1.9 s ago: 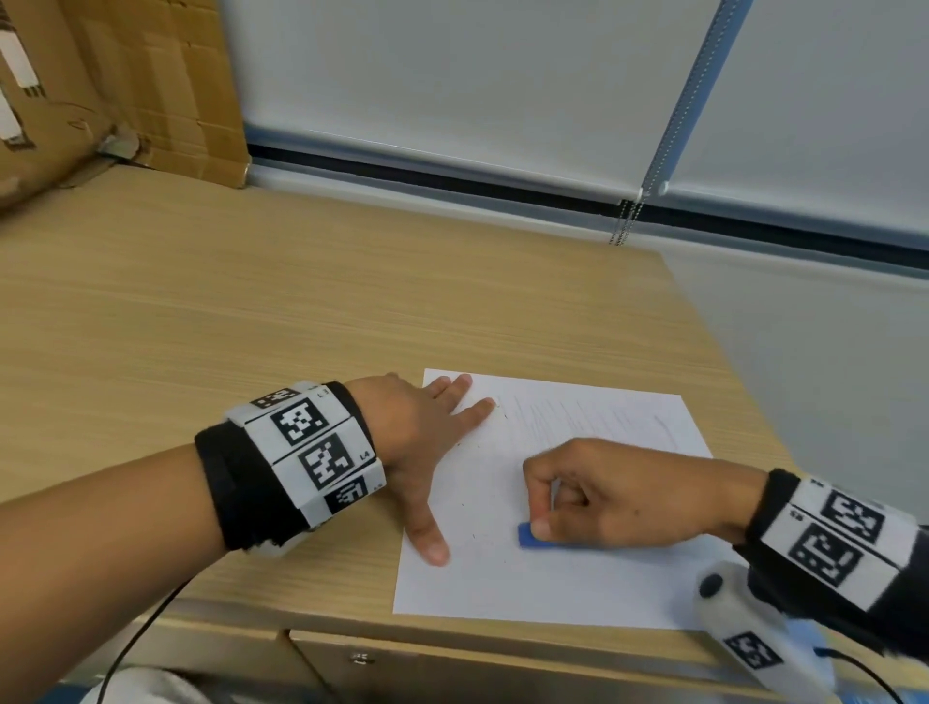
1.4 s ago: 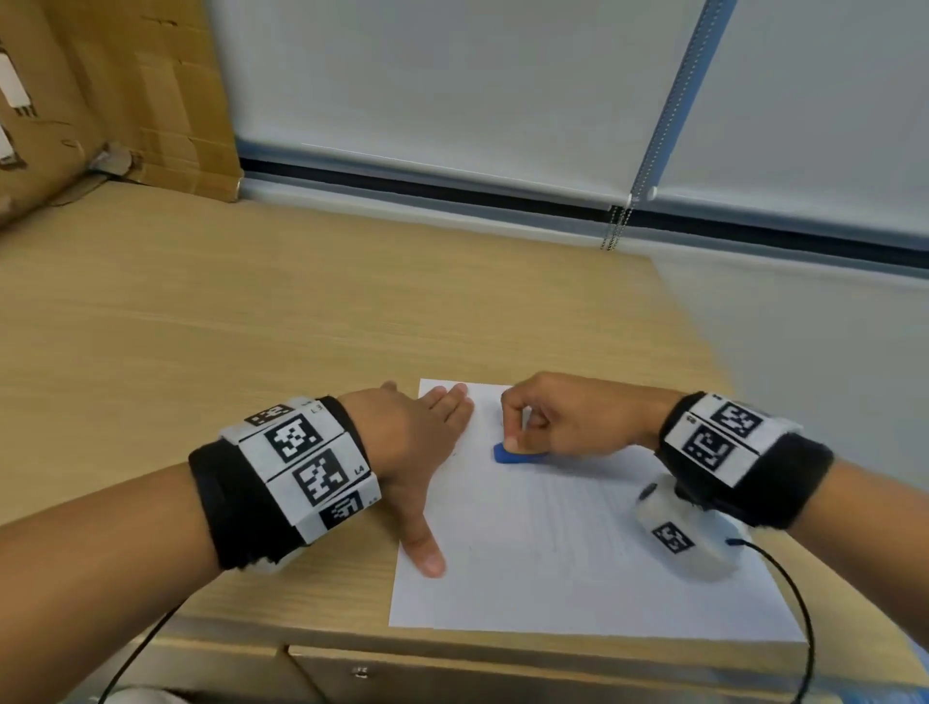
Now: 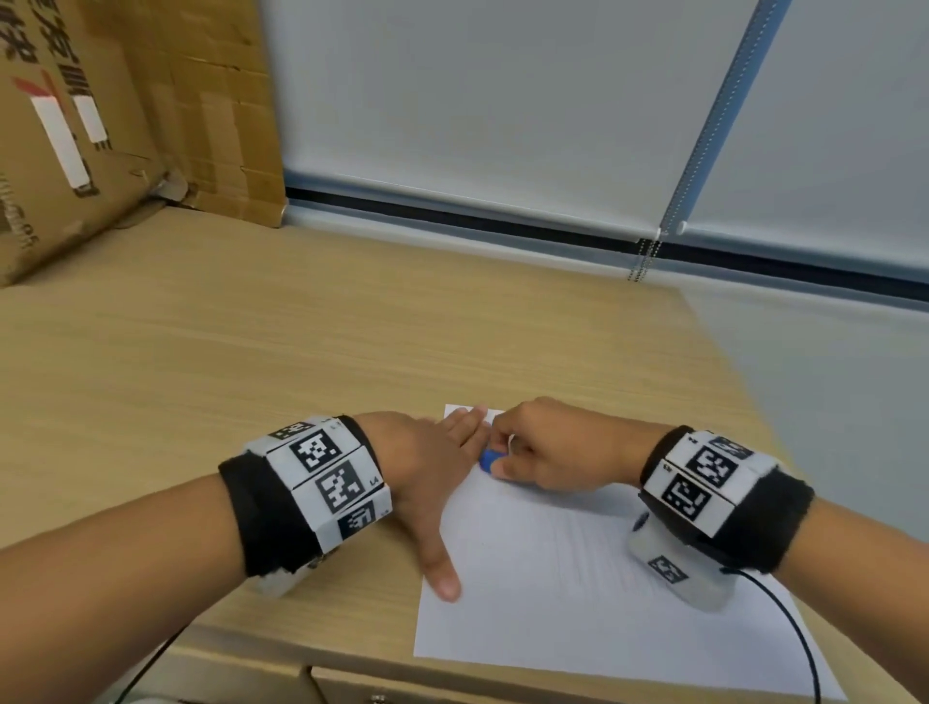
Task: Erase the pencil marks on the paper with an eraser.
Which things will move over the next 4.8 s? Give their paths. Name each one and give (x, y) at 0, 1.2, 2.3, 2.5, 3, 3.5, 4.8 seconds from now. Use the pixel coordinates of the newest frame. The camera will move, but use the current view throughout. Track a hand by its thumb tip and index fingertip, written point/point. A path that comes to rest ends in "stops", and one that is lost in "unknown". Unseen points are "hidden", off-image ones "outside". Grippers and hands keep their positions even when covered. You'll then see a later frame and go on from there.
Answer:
blue eraser: (492, 460) (508, 572) (692, 591) (699, 619) (729, 630) (749, 642) (756, 648)
left hand: (447, 590)/(492, 418) (444, 588)/(484, 416) (486, 582)/(519, 416) (504, 585)/(538, 423) outside/(600, 608) outside/(651, 620) (562, 684)/(629, 575)
right hand: (494, 458)/(511, 459) (495, 566)/(526, 568) (695, 603)/(697, 611) (676, 613)/(681, 613) (723, 649)/(689, 560) (738, 639)/(707, 567) (745, 638)/(713, 571)

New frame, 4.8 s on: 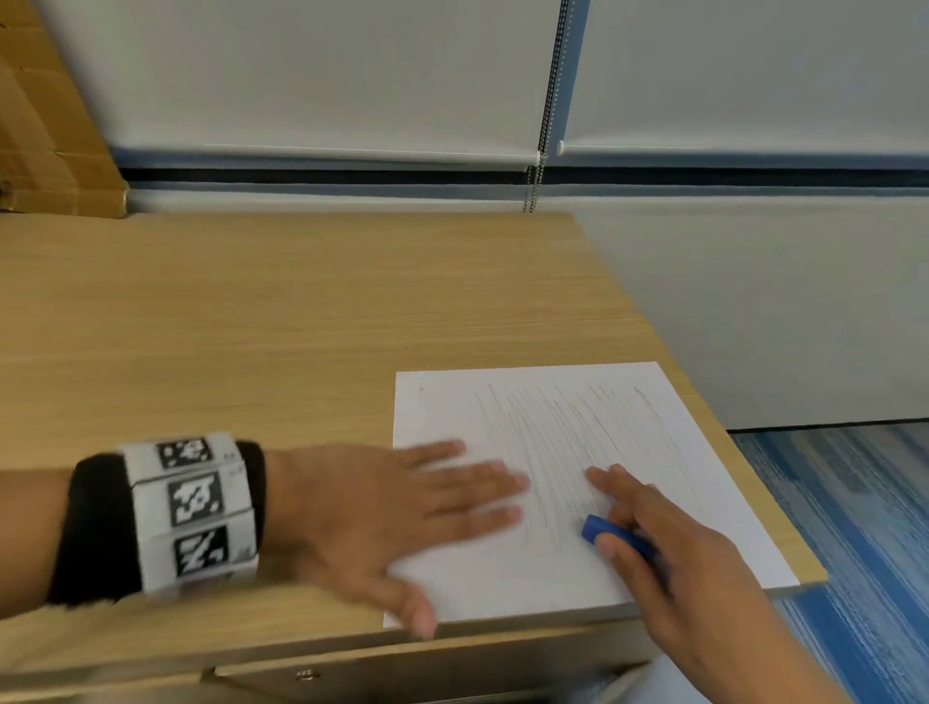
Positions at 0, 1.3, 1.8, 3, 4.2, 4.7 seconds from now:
blue eraser: (614, 536) (604, 512) (495, 385) (482, 384) (490, 417) (482, 403)
left hand: (440, 617)/(511, 498) (449, 457)/(446, 375) (439, 467)/(441, 394) (448, 467)/(449, 402) (439, 467)/(462, 393) (435, 467)/(465, 385)
right hand: (600, 530)/(580, 476) (584, 521)/(584, 509) (494, 384)/(500, 381) (481, 383)/(485, 383) (489, 410)/(490, 408) (481, 396)/(487, 394)

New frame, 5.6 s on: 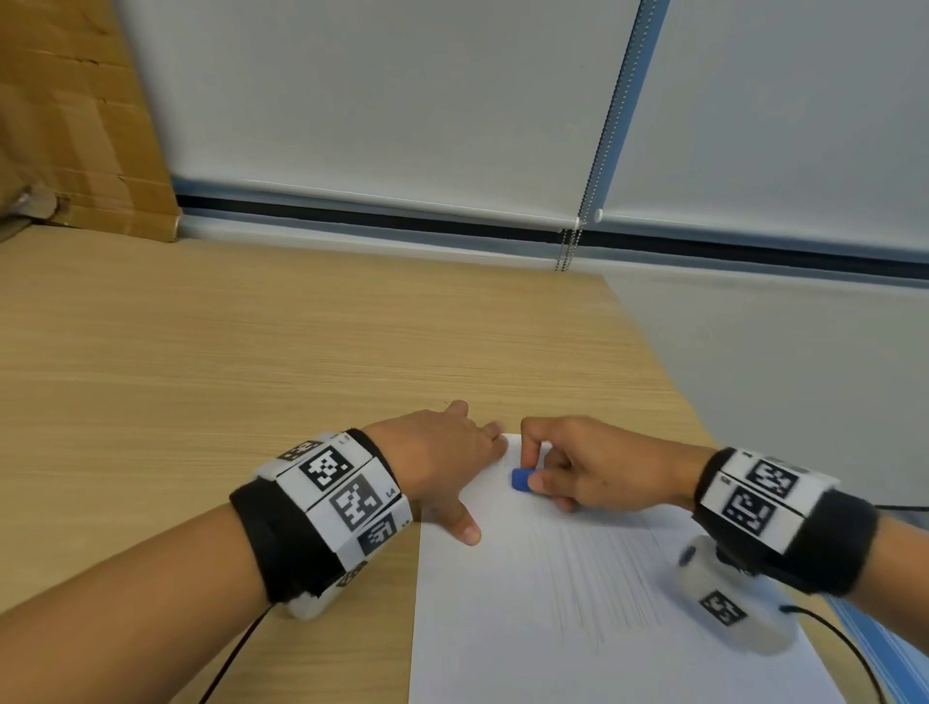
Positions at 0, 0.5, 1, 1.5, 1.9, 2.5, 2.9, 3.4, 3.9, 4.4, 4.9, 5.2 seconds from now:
blue eraser: (525, 480) (538, 450) (538, 501) (512, 449) (523, 475) (544, 471) (534, 502) (545, 495) (538, 508) (530, 527) (540, 514) (536, 532)
left hand: (473, 536)/(507, 441) (463, 553)/(507, 437) (462, 553)/(504, 441) (465, 552)/(503, 432) (465, 553)/(503, 431) (461, 552)/(501, 428) (462, 551)/(503, 427) (460, 558)/(515, 433) (458, 588)/(525, 452) stops
right hand: (525, 474)/(532, 473) (536, 448)/(541, 448) (536, 492)/(538, 492) (509, 447)/(520, 447) (523, 466)/(538, 470) (539, 468)/(556, 473) (537, 493)/(554, 496) (541, 491)/(549, 488) (531, 501)/(555, 506) (523, 520)/(560, 538) (533, 512)/(569, 529) (532, 525)/(568, 540)

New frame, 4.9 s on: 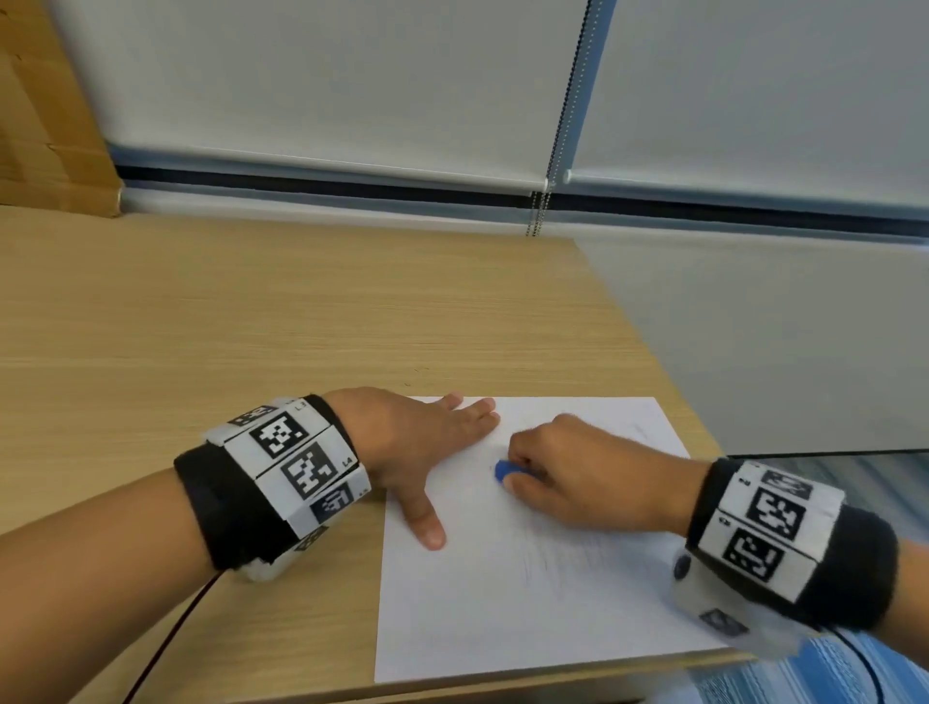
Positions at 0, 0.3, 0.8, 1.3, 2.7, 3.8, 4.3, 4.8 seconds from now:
blue eraser: (511, 472) (508, 489) (523, 466) (520, 485) (524, 505) (519, 521) (527, 552) (508, 443)
right hand: (504, 470)/(540, 484) (503, 483)/(539, 495) (516, 464)/(554, 479) (510, 489)/(547, 500) (514, 502)/(551, 512) (507, 523)/(558, 525) (522, 535)/(559, 540) (502, 440)/(522, 441)

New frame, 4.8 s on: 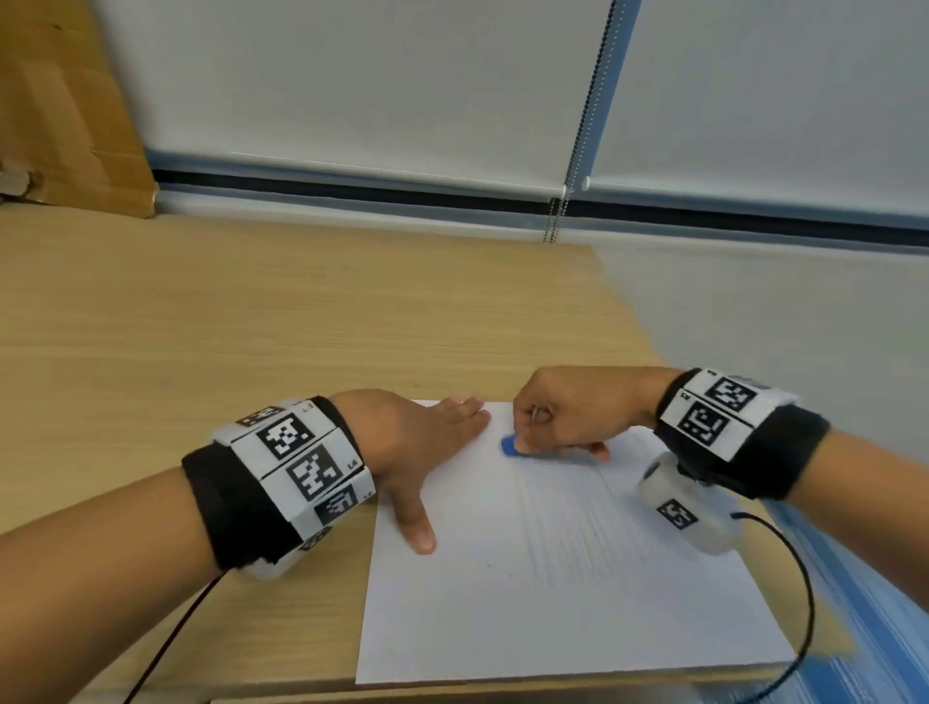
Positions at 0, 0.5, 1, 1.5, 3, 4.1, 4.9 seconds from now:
blue eraser: (514, 446) (518, 422) (509, 425) (517, 474) (522, 461) (525, 529) (540, 538)
left hand: (420, 546)/(485, 408) (419, 543)/(485, 405) (418, 544)/(483, 406) (413, 547)/(488, 412) (411, 549)/(493, 416) (409, 547)/(498, 421) (409, 549)/(499, 421)
right hand: (508, 443)/(528, 445) (515, 424)/(526, 421) (504, 424)/(514, 422) (515, 470)/(523, 466) (515, 468)/(552, 479) (520, 524)/(564, 528) (532, 521)/(587, 533)

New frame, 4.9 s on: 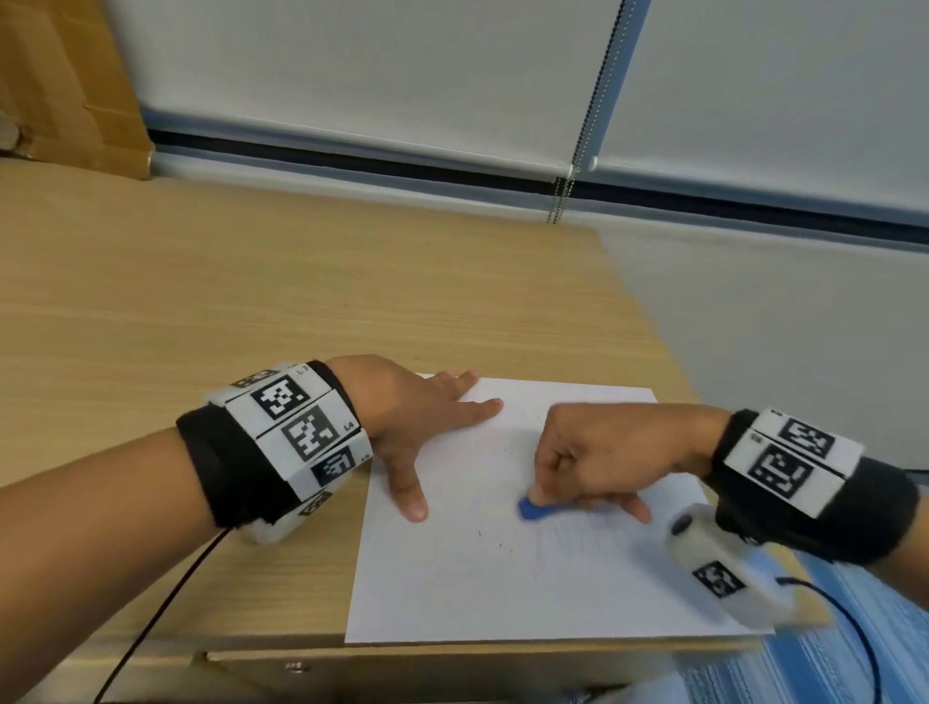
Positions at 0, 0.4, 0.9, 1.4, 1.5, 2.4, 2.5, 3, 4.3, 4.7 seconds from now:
blue eraser: (536, 508) (528, 497) (538, 453) (536, 449) (537, 471) (549, 581) (554, 542) (551, 549) (516, 419) (542, 465)
left hand: (405, 516)/(498, 396) (405, 516)/(497, 395) (405, 515)/(496, 397) (402, 518)/(495, 398) (402, 519)/(496, 398) (403, 517)/(496, 397) (403, 517)/(495, 398) (468, 583)/(500, 407) stops
right hand: (528, 491)/(582, 505) (520, 478)/(569, 488) (529, 447)/(572, 461) (525, 443)/(569, 456) (525, 461)/(573, 469) (539, 540)/(596, 556) (538, 519)/(598, 533) (536, 526)/(596, 541) (510, 412)/(549, 426) (529, 448)/(570, 453)

